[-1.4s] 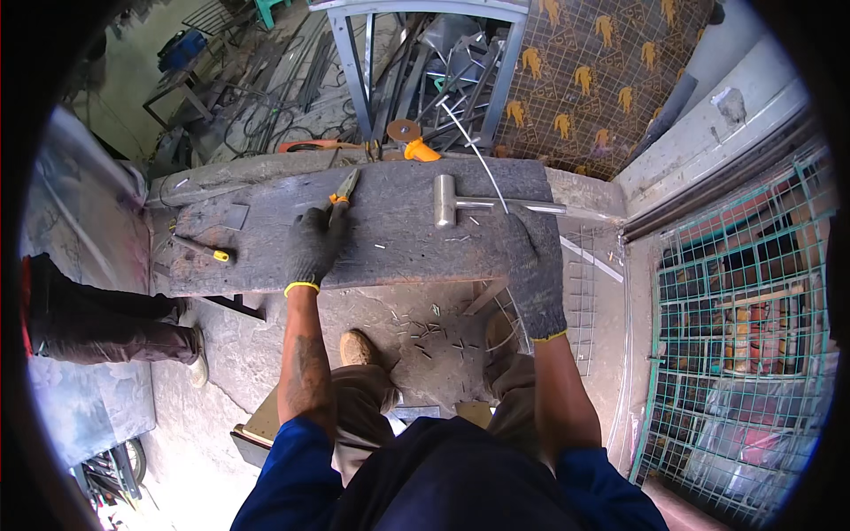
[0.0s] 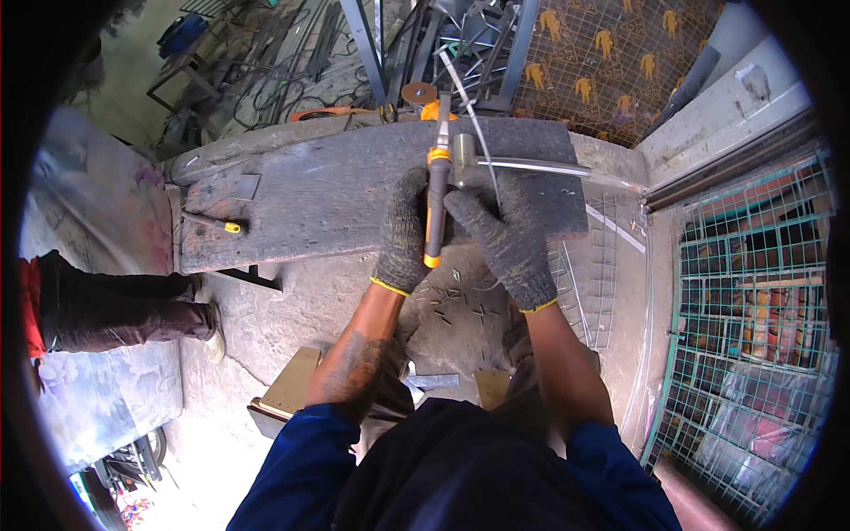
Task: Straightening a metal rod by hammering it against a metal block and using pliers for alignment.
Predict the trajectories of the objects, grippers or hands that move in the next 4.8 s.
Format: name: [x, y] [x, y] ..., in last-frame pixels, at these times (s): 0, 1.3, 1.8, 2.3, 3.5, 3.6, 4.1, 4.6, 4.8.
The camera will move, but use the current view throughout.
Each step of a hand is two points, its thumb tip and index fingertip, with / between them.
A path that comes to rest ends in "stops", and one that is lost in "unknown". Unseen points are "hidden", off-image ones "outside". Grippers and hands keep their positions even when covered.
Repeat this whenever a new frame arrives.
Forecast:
orange and black pliers: [438, 173] [469, 205] [474, 201] [473, 200] [468, 209] [470, 211] [471, 221] stops
thin metal rod: [498, 199] [545, 174] [541, 174] [534, 174] [563, 221] [565, 223] [582, 224] [593, 231] [591, 229]
left hand: [425, 192]/[434, 174] [474, 236]/[480, 223] [476, 231]/[485, 215] [471, 228]/[480, 213] [463, 237]/[473, 217] [464, 238]/[475, 222] [464, 246]/[476, 232] [471, 246]/[483, 233] [466, 246]/[482, 227]
right hand: [457, 202]/[463, 185] [535, 174]/[541, 162] [531, 172]/[537, 160] [524, 175]/[529, 162] [521, 185]/[527, 175] [523, 187]/[530, 177] [531, 194]/[538, 182] stops

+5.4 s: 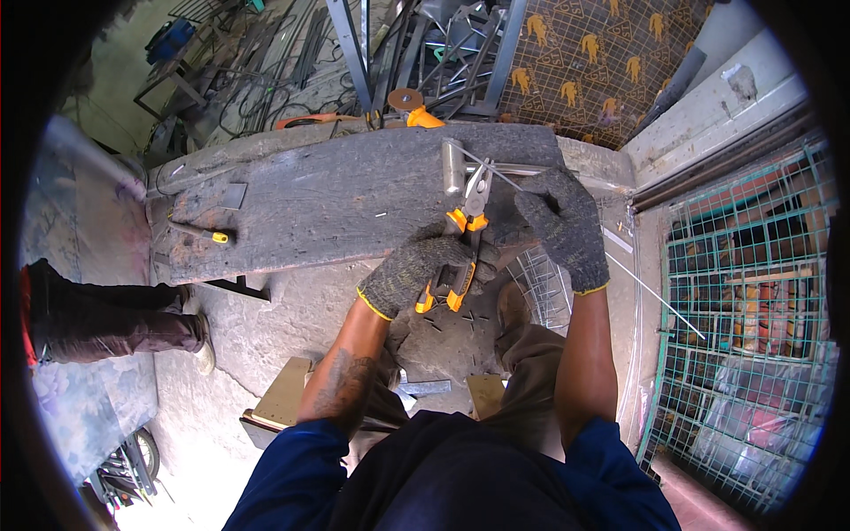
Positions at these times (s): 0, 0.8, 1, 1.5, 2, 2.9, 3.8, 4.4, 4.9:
orange and black pliers: [464, 230] [464, 234] [463, 240] [467, 240] [483, 254] [489, 272] [484, 256] [476, 244] [474, 241]
thin metal rod: [578, 230] [577, 230] [576, 223] [574, 220] [579, 222] [576, 224] [596, 228] [559, 200] [550, 197]
left hand: [461, 254]/[472, 244] [467, 250]/[475, 242] [473, 257]/[481, 249] [487, 255]/[486, 246] [498, 275]/[500, 267] [506, 295]/[509, 288] [502, 273]/[502, 269] [481, 259]/[493, 253] [479, 259]/[489, 258]
right hand: [522, 200]/[529, 190] [522, 199]/[527, 190] [523, 197]/[524, 186] [529, 197]/[524, 181] [535, 195]/[531, 183] [529, 194]/[527, 172] [539, 194]/[539, 174] [550, 174]/[550, 176] [540, 184]/[545, 182]

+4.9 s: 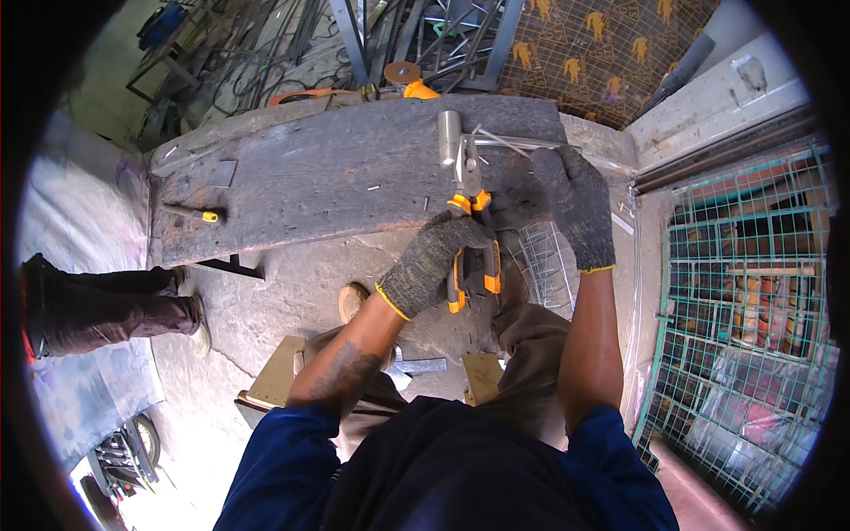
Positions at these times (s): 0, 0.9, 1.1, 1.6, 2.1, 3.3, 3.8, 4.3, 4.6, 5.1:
orange and black pliers: [470, 215] [453, 206] [454, 206] [456, 199] [449, 195] [449, 201] [449, 201] [450, 203] [452, 205] [465, 222]
thin metal rod: [551, 171] [540, 166] [544, 167] [550, 159] [589, 139] [580, 194] [580, 195] [589, 200] [593, 200] [604, 196]
left hand: [475, 235]/[485, 234] [462, 226]/[473, 223] [461, 224]/[474, 223] [463, 220]/[475, 220] [458, 214]/[466, 212] [454, 237]/[464, 234] [453, 241]/[467, 232] [455, 226]/[468, 206] [457, 230]/[472, 208] [486, 239]/[488, 230]
right hand: [541, 157]/[547, 156] [533, 161]/[533, 147] [534, 172]/[534, 150] [537, 162]/[540, 142] [602, 135]/[580, 130] [519, 156]/[522, 144] [517, 161]/[519, 148] [523, 165]/[524, 153] [523, 168]/[526, 154] [526, 171]/[526, 161]

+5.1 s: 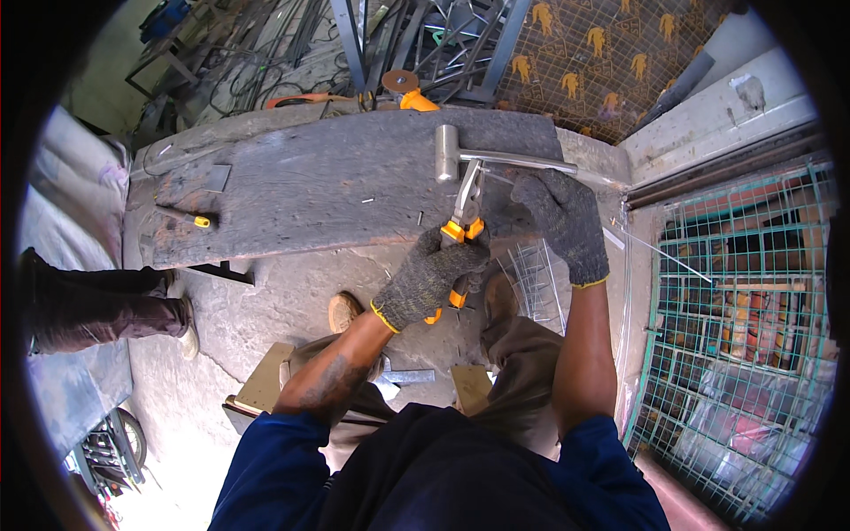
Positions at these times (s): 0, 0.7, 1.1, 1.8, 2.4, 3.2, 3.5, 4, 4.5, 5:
orange and black pliers: [460, 239] [468, 237] [443, 214] [375, 180] [295, 183] stops
thin metal rod: [598, 216] [622, 234] [633, 243] [602, 224] [531, 204] [535, 198] [532, 189] [541, 179] hidden hidden
left hand: [480, 257]/[482, 248] [487, 247]/[483, 240] [456, 224]/[446, 201] [391, 182]/[390, 174] [343, 184]/[328, 162] [426, 237]/[434, 214] [472, 229]/[480, 200] [486, 217]/[480, 183] [495, 205]/[493, 183] [475, 251]/[473, 232]
right hand: [521, 191]/[522, 179] [542, 202]/[536, 181] [555, 198]/[559, 183] [565, 182]/[569, 169] [516, 187]/[518, 172] [524, 185]/[527, 161] [526, 186]/[525, 161] [530, 173]/[532, 150] [534, 164]/[531, 145] [530, 171]/[528, 158]

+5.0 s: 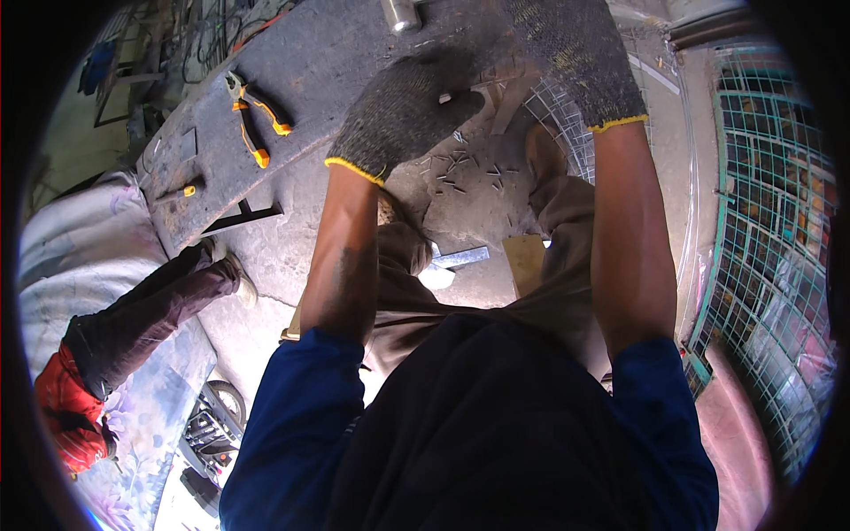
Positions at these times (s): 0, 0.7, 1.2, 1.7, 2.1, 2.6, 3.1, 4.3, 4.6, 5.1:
thin metal rod: hidden [521, 21] [366, 31] [310, 87] [317, 90] [424, 117] [441, 106] [444, 113] [441, 114] [453, 113]
steel hammer: [402, 12] [402, 12] outside [454, 4] outside outside outside outside outside [429, 11]
left hand: [474, 99]/[467, 77] [509, 126]/[506, 74] [350, 76]/[354, 57] [306, 110]/[313, 99] [311, 115]/[314, 110] [420, 139]/[414, 127] [435, 122]/[435, 102] [449, 128]/[465, 130] [446, 129]/[462, 126] [452, 130]/[469, 125]
right hand: outside outside [475, 7]/outside [489, 17]/outside [532, 8]/[546, 1] outside/[560, 17] outside/[575, 11] [472, 1]/outside [454, 14]/[467, 10] [449, 29]/[463, 13]

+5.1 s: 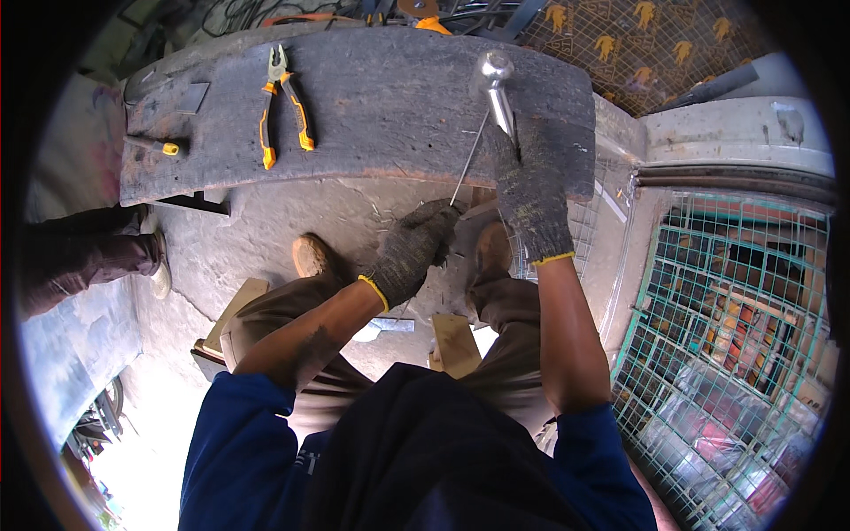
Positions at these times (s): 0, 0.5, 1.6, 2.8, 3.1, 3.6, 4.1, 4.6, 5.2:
thin metal rod: [454, 198] [457, 198] [458, 196] [454, 189] [457, 189] [461, 185] [459, 182] [464, 177] [465, 170]
steel hammer: [505, 117] [525, 112] [539, 103] [567, 126] [515, 139] [518, 141] [510, 147] [553, 129] [538, 130]
left hand: [450, 214]/[461, 213] [455, 214]/[465, 214] [453, 213]/[464, 214] [452, 204]/[462, 206] [454, 203]/[463, 202] [460, 199]/[467, 201] [459, 195]/[465, 200] [463, 189]/[470, 193] [464, 181]/[468, 192]
right hand: [502, 134]/[514, 122] [521, 125]/[532, 114] [531, 116]/[544, 99] [546, 150]/[566, 116] [519, 156]/[535, 131] [522, 160]/[537, 133] [513, 172]/[526, 140] [544, 149]/[557, 129] [532, 140]/[542, 126]

